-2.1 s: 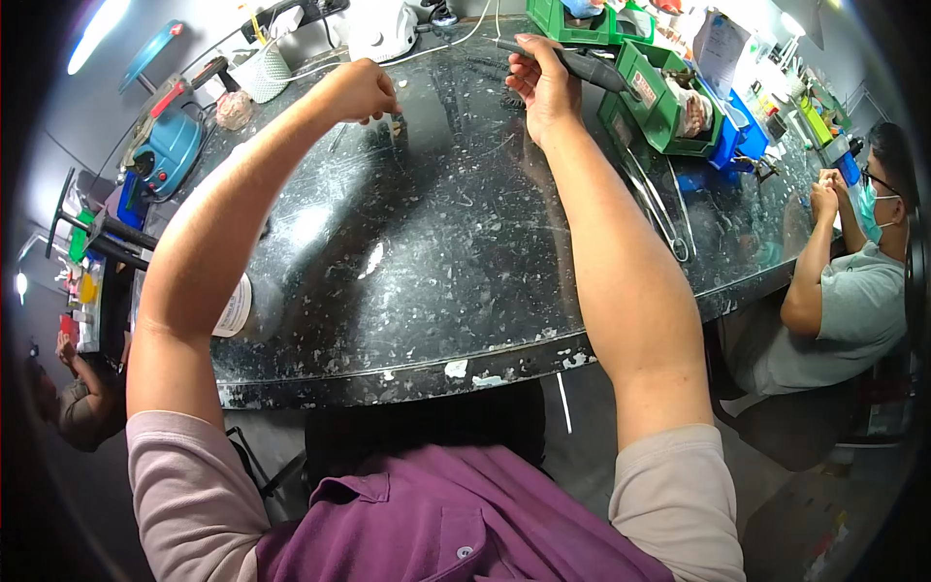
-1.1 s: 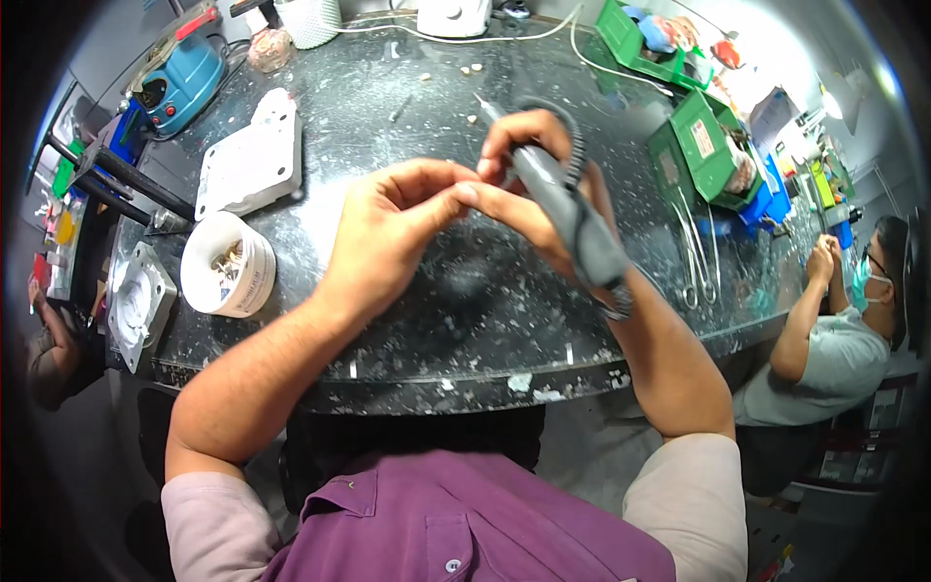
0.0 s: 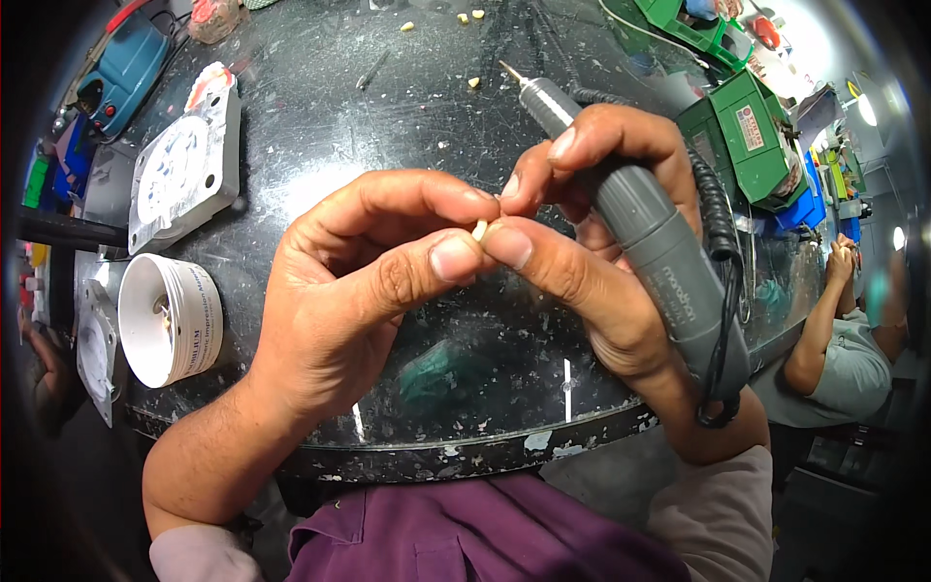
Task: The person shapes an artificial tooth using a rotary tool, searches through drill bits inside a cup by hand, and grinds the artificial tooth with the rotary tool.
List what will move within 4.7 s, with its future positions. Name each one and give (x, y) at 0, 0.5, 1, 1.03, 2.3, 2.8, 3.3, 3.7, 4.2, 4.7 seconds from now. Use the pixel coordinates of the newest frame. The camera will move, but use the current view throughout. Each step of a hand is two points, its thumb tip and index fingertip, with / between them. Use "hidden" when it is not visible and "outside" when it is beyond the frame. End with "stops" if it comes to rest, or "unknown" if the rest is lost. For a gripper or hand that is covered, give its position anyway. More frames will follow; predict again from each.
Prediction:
gray rotary tool: (647, 240) (650, 246) (630, 340) (631, 339) (613, 332) (606, 327) stops
ivory artificial tooth: (480, 230) (434, 183) (446, 210) stops
left hand: (444, 240)/(461, 189) (391, 181)/(428, 145) (394, 212)/(414, 176) (395, 212)/(415, 177) (399, 216)/(415, 194) (402, 224)/(413, 188) (401, 229)/(412, 191) (401, 229)/(416, 188) (400, 218)/(416, 199) (403, 220)/(415, 203)
right hand: (503, 253)/(569, 137) (578, 263)/(601, 82) (524, 306)/(559, 222) (521, 303)/(559, 221) (510, 300)/(496, 230) (507, 288)/(499, 229) (533, 281)/(494, 240) (558, 286)/(499, 234) (534, 303)/(507, 229) (510, 313)/(511, 222)

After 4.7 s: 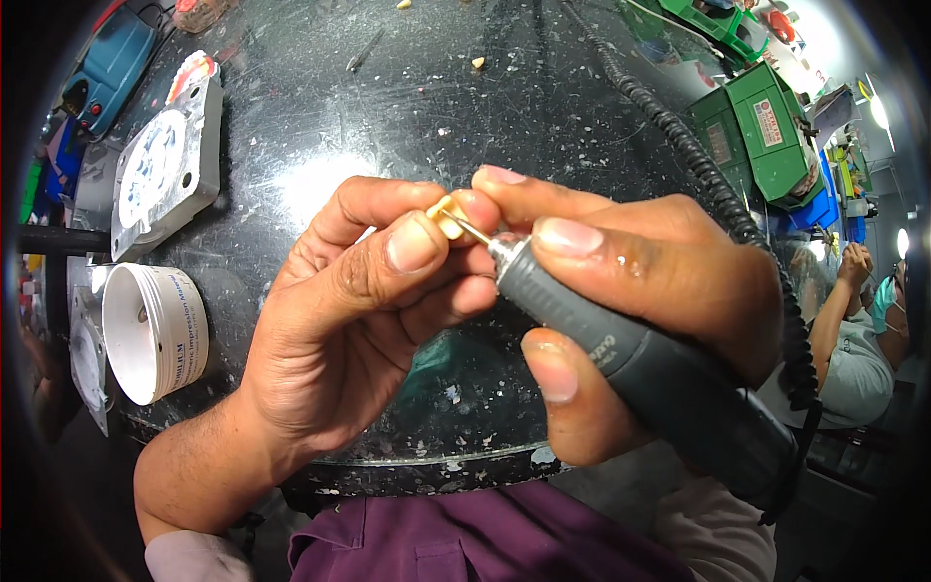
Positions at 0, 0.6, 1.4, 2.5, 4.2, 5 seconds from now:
right hand: (525, 344)/(532, 240) (512, 340)/(536, 244) (529, 327)/(544, 236) (558, 318)/(515, 251) (534, 317)/(506, 271) (512, 324)/(502, 272)

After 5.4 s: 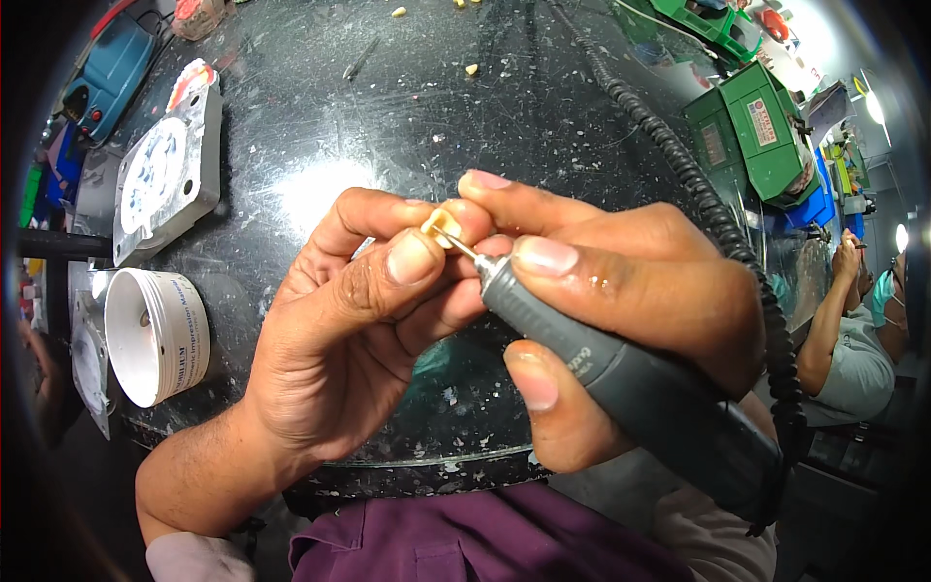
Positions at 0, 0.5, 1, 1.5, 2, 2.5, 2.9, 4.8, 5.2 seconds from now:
gray rotary tool: (626, 378) (624, 375) (634, 370) (633, 368) (624, 371) (622, 370) (665, 335) (622, 149) (538, 254)
ivory artificial tooth: (441, 227) (441, 227) (443, 228) (443, 227) (442, 227) (445, 227) (466, 225) hidden (322, 232)
left hand: (410, 230)/(410, 212) (414, 226)/(413, 214) (414, 225)/(412, 216) (413, 229)/(416, 217) (413, 225)/(413, 218) (416, 232)/(418, 217) (431, 232)/(448, 213) unknown
right hand: (492, 311)/(485, 267) (493, 290)/(484, 265) (506, 314)/(497, 266) (510, 318)/(506, 269) (507, 319)/(503, 264) (513, 320)/(497, 255) (523, 259)/(545, 158) (326, 142)/(330, 41) (353, 227)/(342, 131)

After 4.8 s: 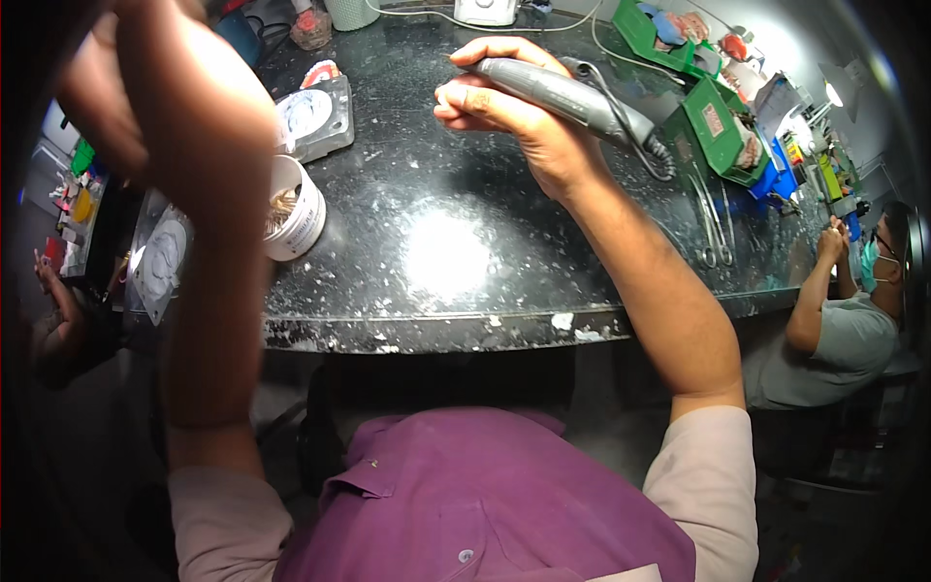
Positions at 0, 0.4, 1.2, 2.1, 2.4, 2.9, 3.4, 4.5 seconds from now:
gray rotary tool: (560, 96) (533, 137) (529, 140) (490, 156) (492, 155) (480, 144) (486, 149) (491, 150)
left hand: (250, 50)/(172, 8) (409, 132)/(431, 118) (412, 139)/(429, 123) (393, 144)/(410, 116) (395, 146)/(409, 119) (391, 149)/(407, 123) stops
right hand: (457, 88)/(454, 58) (455, 130)/(455, 92) (466, 121)/(474, 73) (439, 165)/(457, 116) stops

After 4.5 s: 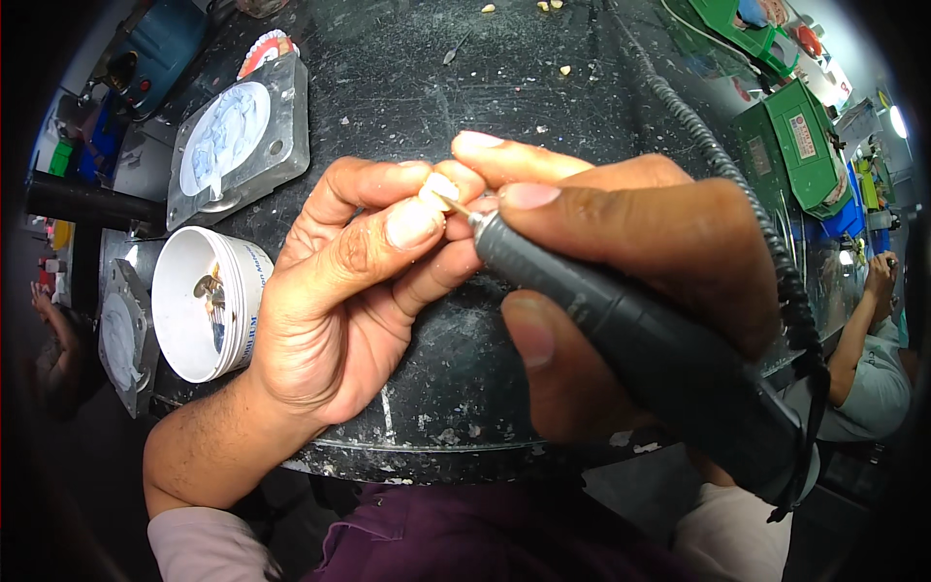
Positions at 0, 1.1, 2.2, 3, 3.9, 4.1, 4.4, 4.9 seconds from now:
gray rotary tool: (637, 338) (634, 341) (632, 341) (681, 344) (685, 307) (696, 269) (680, 263) (720, 199)
ivory artificial tooth: (439, 192) (437, 195) (433, 200) (445, 219) (483, 203) (517, 176) (553, 147) (590, 119)
left hand: (385, 220)/(403, 165) (392, 224)/(403, 165) (389, 226)/(399, 168) (391, 227)/(391, 170) (441, 202)/(476, 172) (455, 205)/(471, 175) (444, 192)/(461, 190) (227, 391)/(142, 327)
right hand: (495, 326)/(531, 193) (498, 324)/(520, 188) (501, 333)/(527, 202) (584, 405)/(625, 210) (652, 305)/(667, 134) (690, 249)/(641, 114) (593, 205)/(615, 122) (604, 103)/(618, 49)

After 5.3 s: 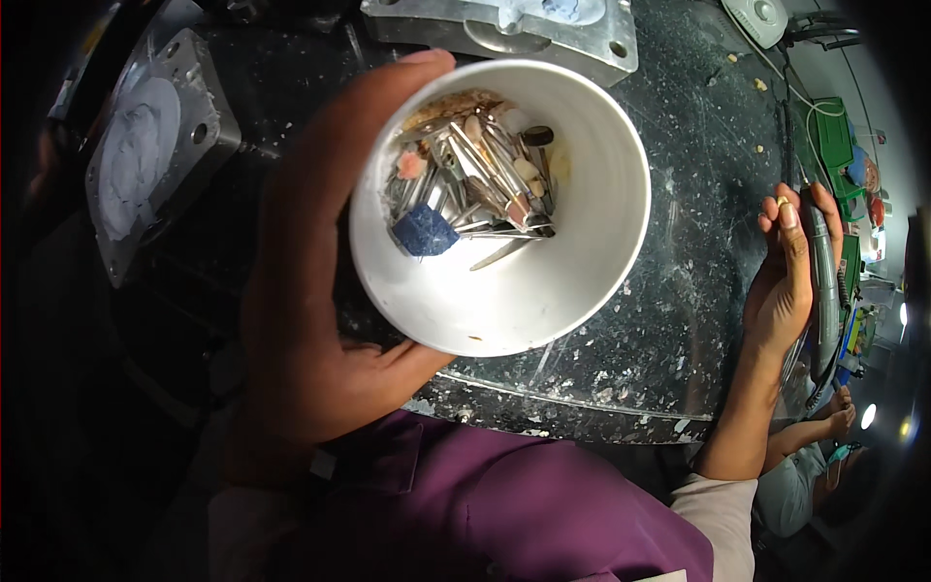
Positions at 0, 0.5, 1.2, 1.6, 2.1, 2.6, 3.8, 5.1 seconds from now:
ivory artificial tooth: (781, 201) (772, 205) (764, 210) (761, 207) (762, 209) (761, 206) hidden hidden
pile of metal drill bits: (473, 175) (475, 207) (492, 178) (486, 188) (506, 181) (480, 209) (474, 206) (484, 218)
left hand: (483, 290)/(393, 57) (534, 351)/(476, 73) (539, 198)/(581, 69) (572, 210)/(599, 74) (574, 206)/(611, 78) (503, 209)/(534, 69) (497, 201)/(545, 115) (481, 212)/(534, 181)
right hand: (795, 209)/(809, 178) (787, 212)/(798, 180) (774, 213)/(786, 179) stops

